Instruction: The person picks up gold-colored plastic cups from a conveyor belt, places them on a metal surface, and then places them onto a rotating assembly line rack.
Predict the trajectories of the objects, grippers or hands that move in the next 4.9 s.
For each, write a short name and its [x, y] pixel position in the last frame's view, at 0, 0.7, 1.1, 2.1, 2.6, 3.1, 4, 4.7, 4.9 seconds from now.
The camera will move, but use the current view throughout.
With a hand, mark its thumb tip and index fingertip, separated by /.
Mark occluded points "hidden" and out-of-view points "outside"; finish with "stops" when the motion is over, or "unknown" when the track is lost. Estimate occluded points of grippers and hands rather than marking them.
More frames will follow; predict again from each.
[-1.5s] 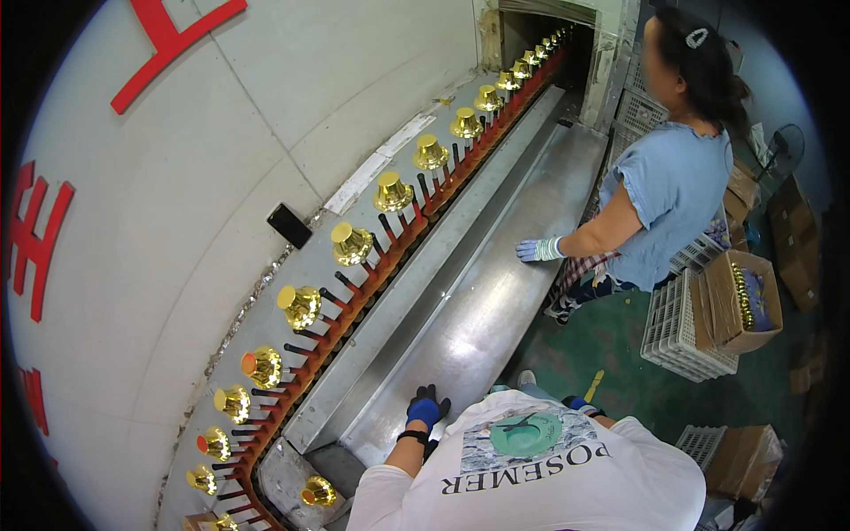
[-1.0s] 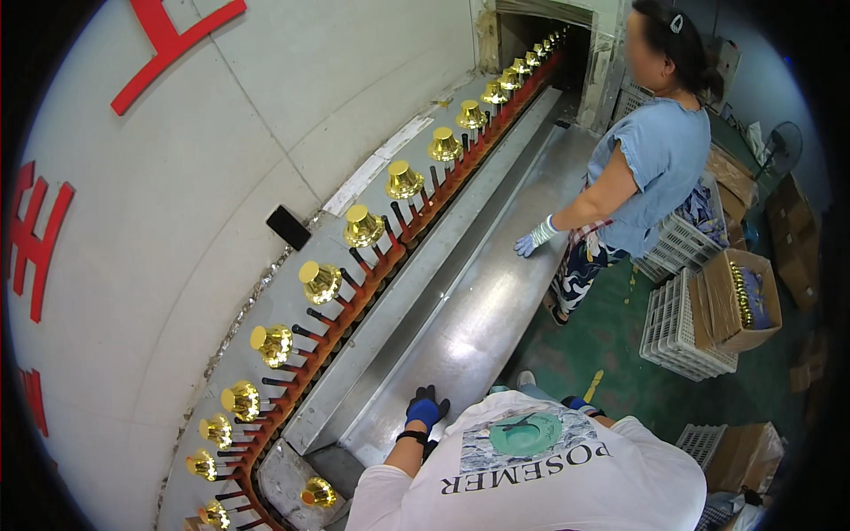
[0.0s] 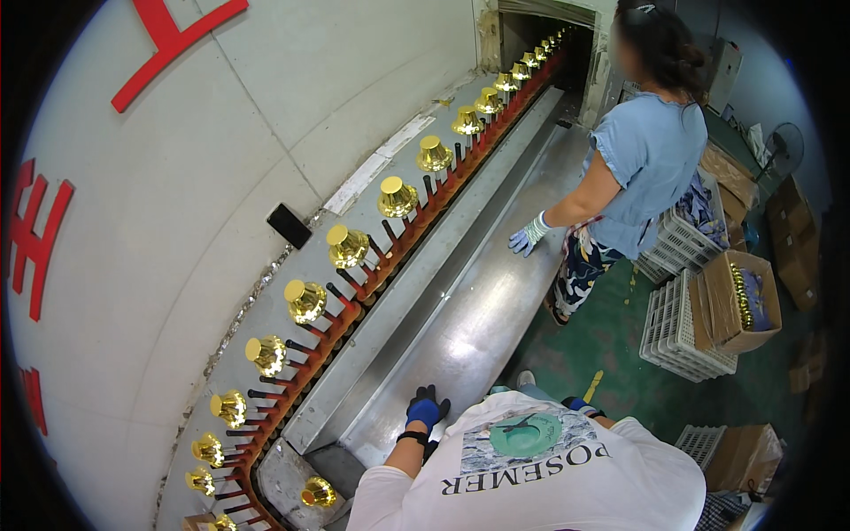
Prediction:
left hand: [448, 399]/[431, 381] [496, 391]/[478, 376] [546, 382]/[531, 368] [687, 337]/[676, 327] [651, 313]/[632, 307] [558, 295]/[532, 284] [517, 339]/[494, 317] [520, 354]/[495, 336] [504, 348]/[479, 333]
right hand: [559, 407]/[559, 403] [587, 387]/[587, 389] [633, 394]/[632, 393] [706, 404]/[703, 405] [679, 381]/[676, 382] [624, 361]/[624, 362] [606, 373]/[601, 378] [616, 339]/[614, 340] [584, 277]/[578, 265]

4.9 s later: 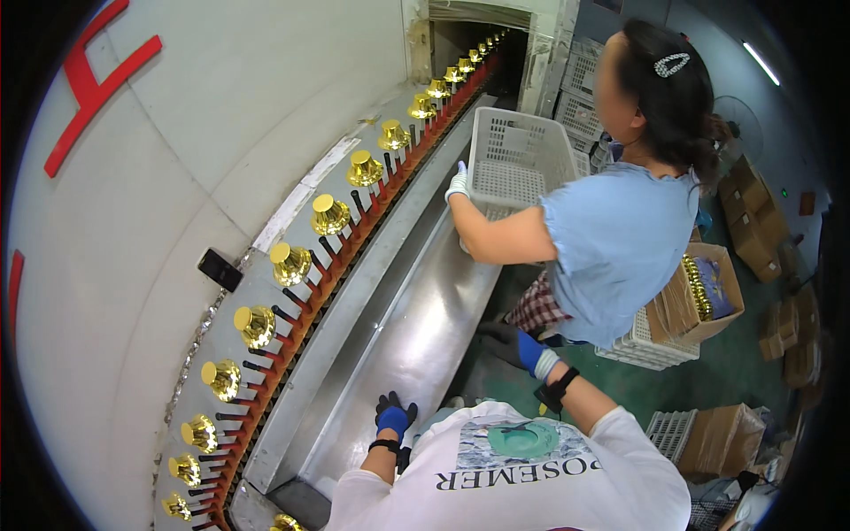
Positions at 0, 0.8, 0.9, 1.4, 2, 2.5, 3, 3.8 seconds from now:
gold plastic cup: hidden [410, 90] [405, 91] [402, 103] [422, 215] [429, 229] [429, 242] [429, 242]
gold plastic cup: hidden [427, 73] [427, 73] [427, 73] [427, 73] [427, 73] [343, 182] [403, 268]
left hand: [415, 404]/[390, 388] [404, 338]/[381, 347] [411, 329]/[388, 339] [427, 303]/[410, 309] [420, 315]/[402, 323] [407, 338]/[388, 347] [403, 353]/[388, 360] [375, 301]/[357, 300]
right hand: [485, 339]/[480, 325] [403, 100]/[413, 85] [396, 93]/[407, 77] [396, 98]/[391, 91] [421, 204]/[412, 196] [406, 209]/[399, 193] [346, 171]/[338, 160] [397, 266]/[385, 255]

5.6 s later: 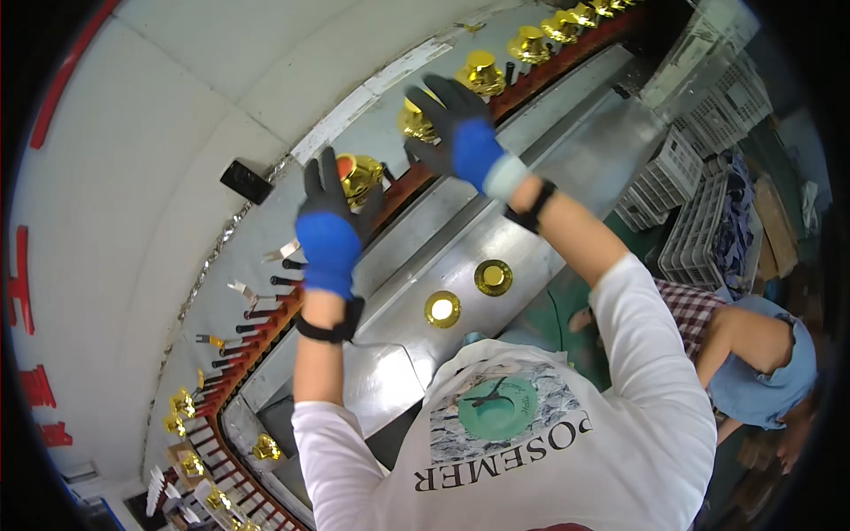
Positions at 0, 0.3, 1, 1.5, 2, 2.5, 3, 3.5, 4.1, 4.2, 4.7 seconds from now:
gold cup with orange top: [356, 177] [346, 211] [445, 302] [441, 341] hidden hidden hidden hidden hidden hidden hidden
gold plastic cup: [421, 119] [403, 153] [486, 276] [496, 307] hidden hidden hidden hidden hidden hidden hidden
gold plastic cup: [481, 74] [481, 74] [481, 74] [350, 201] [451, 314] [468, 311] [468, 311] hidden hidden hidden hidden
gold plastic cup: [529, 45] [529, 45] [529, 45] [407, 137] [497, 278] [522, 277] [522, 277] hidden hidden hidden hidden
gold plastic cup: hidden [480, 102] [480, 102] [480, 102] [480, 102] [480, 102] [412, 161] [449, 297] [445, 308] stops
gold plastic cup: hidden hidden [533, 61] [533, 61] [533, 61] [533, 61] [466, 102] [494, 258] [496, 276] stops
gold plastic cup: hidden hidden hidden [582, 37] [582, 37] [582, 37] [582, 37] [582, 37] [582, 37] [417, 145] [436, 269]
gold plastic cup: hidden hidden hidden hidden hidden [585, 26] [585, 26] [585, 26] [585, 26] [452, 98] [476, 227]
left hand: [390, 210]/[353, 175] [355, 197]/[332, 180] [456, 302]/[436, 283] [358, 176]/[328, 154] [448, 311]/[431, 291] [466, 272]/[442, 235] [401, 166]/[379, 150] [452, 302]/[437, 281] [426, 156]/[394, 114] [415, 138]/[385, 108] [434, 275]/[421, 250]
right hand: [421, 158]/[416, 114] [396, 153]/[390, 130] [482, 278]/[478, 262] [394, 139]/[391, 106] [488, 281]/[474, 259] [489, 244]/[476, 208] [435, 115]/[434, 94] [494, 261]/[480, 237] [451, 107]/[449, 67] [433, 98]/[433, 66] [478, 237]/[465, 207]

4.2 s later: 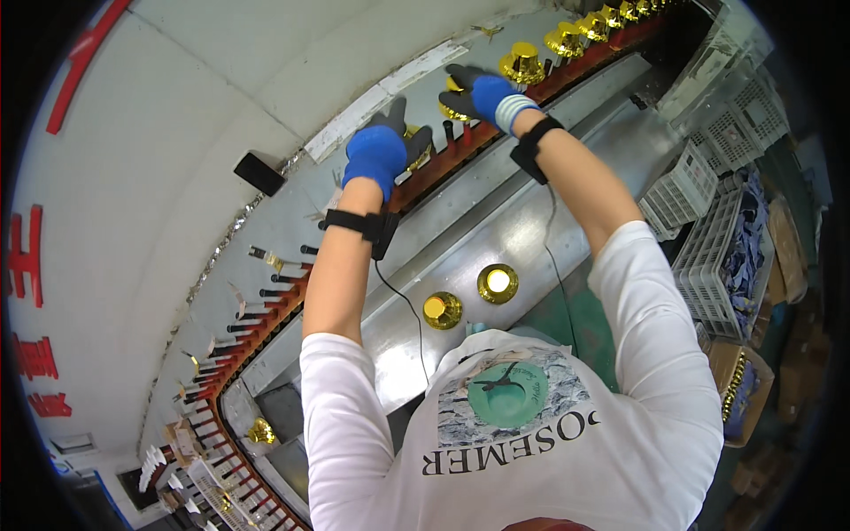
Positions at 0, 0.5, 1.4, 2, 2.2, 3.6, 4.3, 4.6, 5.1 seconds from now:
gold plastic cup: [414, 146] [432, 265] [434, 324] hidden hidden hidden hidden hidden hidden
gold plastic cup: [458, 101] [475, 228] [488, 296] hidden hidden hidden hidden hidden hidden
gold plastic cup: [522, 64] [522, 64] [414, 159] [444, 298] [482, 268] hidden hidden hidden hidden
gold plastic cup: [564, 40] [564, 40] [459, 115] [487, 275] [520, 247] hidden hidden hidden hidden
gold plastic cup: hidden hidden [509, 76] [509, 76] [509, 76] [474, 277] [503, 251] stops
gold plastic cup: hidden hidden [548, 49] [548, 49] [548, 49] [511, 254] [532, 257] stops
gold plastic cup: hidden hidden hidden hidden hidden [507, 88] [533, 72] [621, 90] [610, 139]
gold plastic cup: hidden hidden hidden hidden hidden [545, 69] [591, 45] [652, 82] [636, 112]
left hand: [426, 137]/[400, 105] [435, 271]/[425, 245] [426, 141]/[403, 123] [447, 299]/[438, 278] [475, 278]/[464, 258] [482, 270]/[460, 243] [562, 52]/[544, 44] [637, 78]/[627, 67] [617, 120]/[599, 107]
right hand: [448, 98]/[450, 67] [482, 238]/[471, 207] [451, 104]/[454, 75] [489, 283]/[484, 263] [517, 264]/[508, 240] [515, 252]/[499, 225] [587, 42]/[581, 34] [650, 82]/[644, 77] [626, 108]/[616, 91]

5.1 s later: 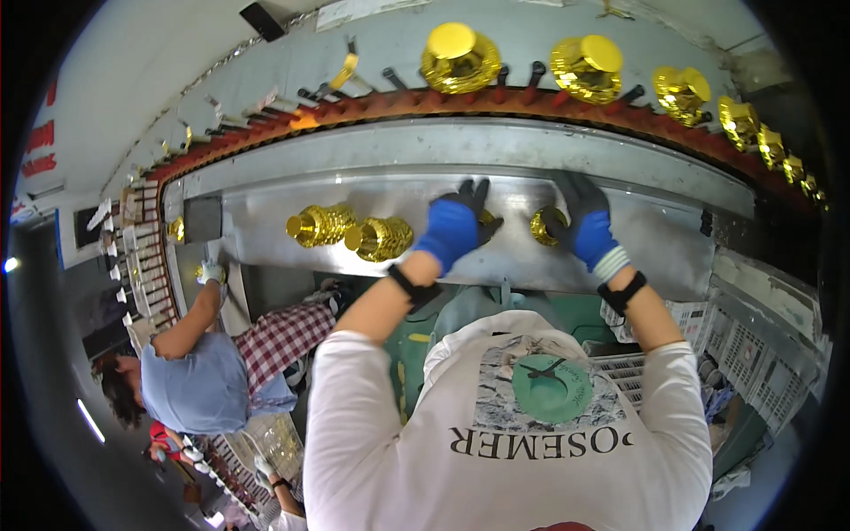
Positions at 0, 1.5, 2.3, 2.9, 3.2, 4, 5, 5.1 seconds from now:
gold plastic cup: [680, 93] [680, 93] [221, 257] [197, 270] hidden hidden hidden hidden
gold plastic cup: [738, 121] [738, 121] [241, 260] [215, 278] hidden hidden hidden hidden
gold plastic cup: hidden [173, 203] [173, 203] [167, 199] [213, 259] [208, 271] hidden hidden
gold plastic cup: hidden [167, 226] [167, 226] [168, 213] [233, 271] [233, 278] hidden hidden
gold plastic cup: hidden hidden [112, 271] [112, 271] [112, 271] [153, 224] [197, 273] [197, 273]
gold plastic cup: hidden hidden [110, 282] [110, 282] [110, 282] [165, 223] [221, 280] [221, 280]
left hand: [493, 211]/[479, 171] [161, 188]/[147, 160] [238, 254]/[236, 238] [181, 186]/[176, 165] [226, 256]/[225, 236] [212, 178]/[211, 151] [218, 246]/[210, 218] [208, 214]/[195, 186]
right hand: [546, 203]/[553, 164] [167, 187]/[158, 167] [259, 259]/[265, 244] [194, 191]/[192, 169] [253, 266]/[253, 246] [236, 159]/[236, 138] [246, 211]/[240, 191] [245, 164]/[244, 140]

